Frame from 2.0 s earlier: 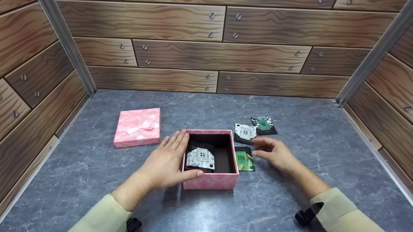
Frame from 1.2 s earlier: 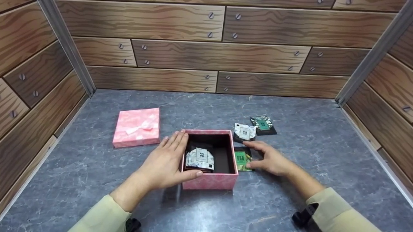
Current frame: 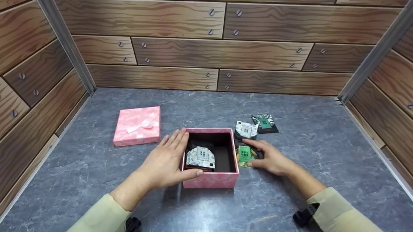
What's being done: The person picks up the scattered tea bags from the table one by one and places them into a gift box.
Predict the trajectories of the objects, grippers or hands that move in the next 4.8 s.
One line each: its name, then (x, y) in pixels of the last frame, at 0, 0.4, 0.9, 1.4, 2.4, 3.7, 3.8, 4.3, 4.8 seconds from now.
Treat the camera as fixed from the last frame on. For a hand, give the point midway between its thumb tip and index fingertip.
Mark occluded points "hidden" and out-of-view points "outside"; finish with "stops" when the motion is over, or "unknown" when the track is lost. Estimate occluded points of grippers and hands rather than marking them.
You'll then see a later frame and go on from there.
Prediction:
green and yellow tea bag: (245, 155) (246, 151) (249, 151) (254, 143) (226, 132) (204, 152) (204, 152) (197, 154) (197, 154)
right hand: (250, 153) (252, 148) (256, 149) (261, 142) (235, 132) (210, 148) (209, 149) (205, 152) (204, 153)

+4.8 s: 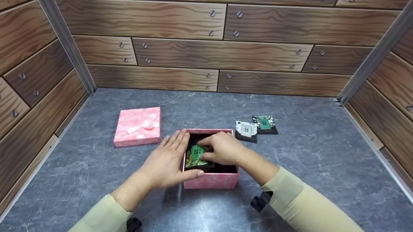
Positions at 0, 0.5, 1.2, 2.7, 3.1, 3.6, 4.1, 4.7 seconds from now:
teal and black floral tea bag: (265, 125) (265, 125) (265, 125) (263, 124) (263, 125) (263, 125) (266, 126) (275, 118)
right hand: (205, 154) (208, 152) (226, 131) (274, 121) (273, 121) (272, 122) (277, 121) (286, 117)

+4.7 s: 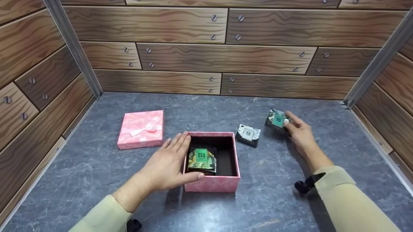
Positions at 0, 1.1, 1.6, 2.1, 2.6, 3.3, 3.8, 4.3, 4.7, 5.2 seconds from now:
teal and black floral tea bag: (277, 121) (237, 131) (218, 144) (207, 152) (203, 155) stops
right hand: (289, 120) (247, 129) (228, 142) (217, 148) (210, 152) (209, 157) (217, 143) (256, 117) (266, 122) (262, 131)

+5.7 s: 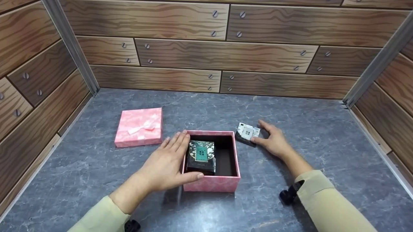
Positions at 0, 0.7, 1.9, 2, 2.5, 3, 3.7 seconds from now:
white and black tea bag: (248, 134) (250, 134) (260, 114) (258, 113) (238, 121) (218, 139) (204, 149)
right hand: (260, 132) (259, 134) (268, 117) (267, 115) (248, 122) (227, 138) (212, 148)

